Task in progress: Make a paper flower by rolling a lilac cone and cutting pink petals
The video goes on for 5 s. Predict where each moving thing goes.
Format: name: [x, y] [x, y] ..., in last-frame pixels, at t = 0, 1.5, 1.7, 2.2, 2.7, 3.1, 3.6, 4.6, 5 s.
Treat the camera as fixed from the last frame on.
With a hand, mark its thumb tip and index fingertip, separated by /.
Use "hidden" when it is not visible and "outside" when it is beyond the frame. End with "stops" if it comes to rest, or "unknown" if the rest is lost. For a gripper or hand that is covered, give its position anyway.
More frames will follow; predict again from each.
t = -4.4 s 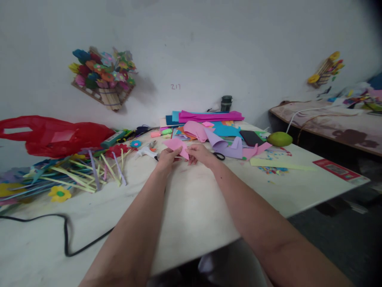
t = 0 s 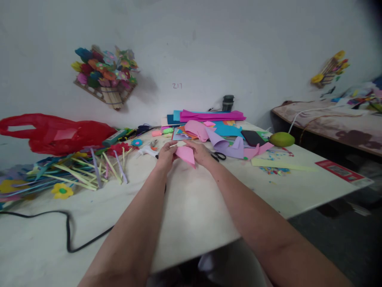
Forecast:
pink paper cutout: [186, 155] [186, 150] [186, 150] [184, 149] [187, 147] [187, 148] [180, 145] [162, 145] [162, 143]
black-handled scissors: [217, 155] [217, 155] [217, 155] [217, 155] [217, 155] [217, 155] [210, 154] [189, 152] [194, 142]
left hand: [178, 146]/[177, 142] [187, 148]/[182, 151] [186, 148]/[181, 151] [175, 138]/[181, 147] [185, 146]/[183, 150] [190, 151]/[185, 153] [183, 147]/[181, 148] [166, 145]/[166, 143] [167, 143]/[165, 144]
right hand: [187, 149]/[180, 142] [189, 146]/[196, 149] [187, 148]/[195, 150] [187, 145]/[195, 149] [189, 145]/[195, 148] [190, 145]/[195, 150] [209, 150]/[213, 148] [185, 153]/[186, 151] [191, 144]/[195, 146]

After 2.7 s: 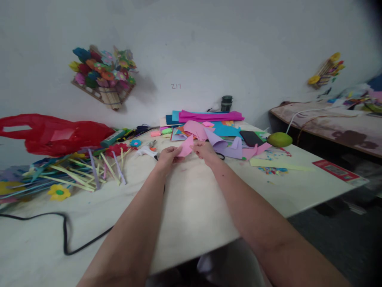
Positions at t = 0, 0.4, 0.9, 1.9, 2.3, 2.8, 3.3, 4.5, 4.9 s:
pink paper cutout: [186, 147] [186, 148] [179, 146] [161, 145] [160, 143] [172, 145] [168, 145] [162, 146] [162, 145]
black-handled scissors: [219, 155] [219, 155] [209, 154] [188, 152] [193, 143] [189, 143] [192, 135] [181, 157] [179, 157]
left hand: [184, 146]/[181, 150] [189, 151]/[183, 154] [182, 147]/[180, 149] [165, 145]/[165, 144] [166, 143]/[164, 144] [174, 143]/[177, 143] [173, 143]/[170, 151] [169, 146]/[165, 151] [168, 147]/[165, 150]
right hand: [188, 145]/[194, 149] [188, 145]/[194, 150] [208, 150]/[211, 148] [184, 153]/[185, 151] [190, 144]/[194, 147] [189, 134]/[185, 145] [188, 137]/[187, 137] [176, 159]/[182, 159] [175, 159]/[182, 160]

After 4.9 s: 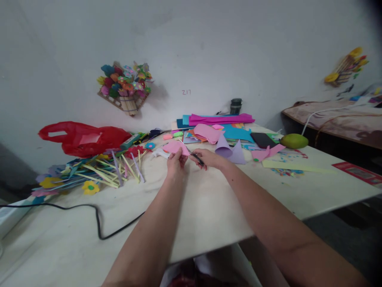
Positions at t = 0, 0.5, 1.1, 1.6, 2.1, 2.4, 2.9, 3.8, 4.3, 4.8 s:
pink paper cutout: [176, 147] [176, 147] [174, 148] [174, 148] [174, 149] [179, 149] [187, 152] [183, 148] [179, 148] [179, 148]
black-handled scissors: [195, 156] [194, 156] [192, 155] [193, 155] [193, 155] [199, 150] [202, 142] [198, 142] [196, 152] [197, 154]
left hand: [181, 148]/[179, 151] [181, 148]/[179, 150] [180, 148]/[178, 150] [179, 148]/[178, 150] [177, 147]/[177, 151] [179, 147]/[182, 150] [192, 153]/[187, 159] [190, 148]/[186, 154] [186, 147]/[184, 150] [186, 147]/[184, 150]
right hand: [189, 159]/[195, 160] [188, 159]/[195, 160] [187, 159]/[192, 160] [190, 161]/[192, 160] [187, 160]/[194, 161] [191, 153]/[195, 154] [195, 149]/[198, 140] [193, 149]/[196, 146] [195, 156]/[198, 158] [196, 158]/[197, 159]

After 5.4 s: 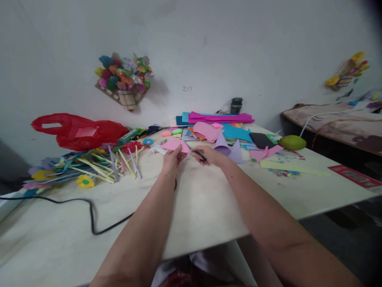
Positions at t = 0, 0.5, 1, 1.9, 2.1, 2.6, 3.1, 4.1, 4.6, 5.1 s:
pink paper cutout: [176, 145] [174, 145] [176, 146] [185, 148] [182, 144] [172, 142] stops
black-handled scissors: [195, 151] [192, 151] [198, 142] [200, 146] [199, 145] [193, 147] [191, 150] stops
left hand: [183, 144]/[181, 146] [181, 144]/[179, 146] [184, 144]/[183, 149] [193, 150]/[190, 146] [188, 146]/[185, 147] [178, 142]/[176, 143] [179, 143]/[178, 142] [177, 143]/[176, 143] stops
right hand: [195, 155]/[195, 156] [190, 157]/[194, 157] [191, 148]/[194, 147] [194, 147]/[197, 146] [195, 143]/[197, 145] [189, 148]/[190, 152] [186, 149]/[190, 155] [187, 152]/[192, 155] [190, 156]/[193, 157] [191, 155]/[193, 156]

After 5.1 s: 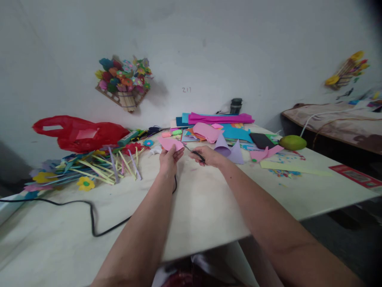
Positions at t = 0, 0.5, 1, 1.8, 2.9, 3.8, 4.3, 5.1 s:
pink paper cutout: [171, 143] [180, 148] [184, 153] [178, 144] [174, 146] stops
black-handled scissors: [193, 152] [199, 145] [203, 137] [204, 139] [192, 150] [192, 151] [192, 151] [196, 154]
left hand: [176, 144]/[174, 145] [180, 146]/[180, 153] [187, 152]/[185, 156] [184, 144]/[182, 147] [180, 147]/[178, 145] [178, 145]/[177, 145] [176, 144]/[175, 145] [177, 144]/[179, 146]
right hand: [191, 156]/[193, 157] [191, 148]/[194, 147] [193, 141]/[200, 137] [195, 139]/[200, 141] [187, 151]/[190, 157] [187, 153]/[191, 156] [186, 155]/[192, 157] [195, 158]/[198, 157]

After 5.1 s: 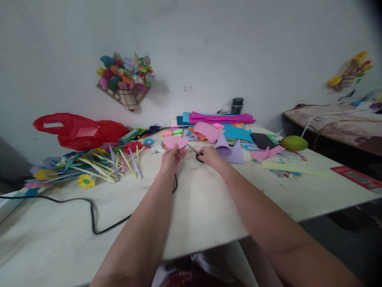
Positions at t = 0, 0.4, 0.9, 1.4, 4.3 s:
pink paper cutout: [175, 143] [186, 146] [192, 148] [195, 151] [191, 152]
black-handled scissors: [196, 153] [199, 156] [202, 159] [202, 159] hidden
left hand: [178, 143]/[180, 145] [191, 147]/[188, 148] [194, 151]/[193, 147] [200, 160]/[197, 146] [179, 144]/[181, 144]
right hand: [196, 157]/[198, 156] [200, 156]/[198, 156] [197, 144]/[195, 143] [198, 148]/[197, 141] unknown

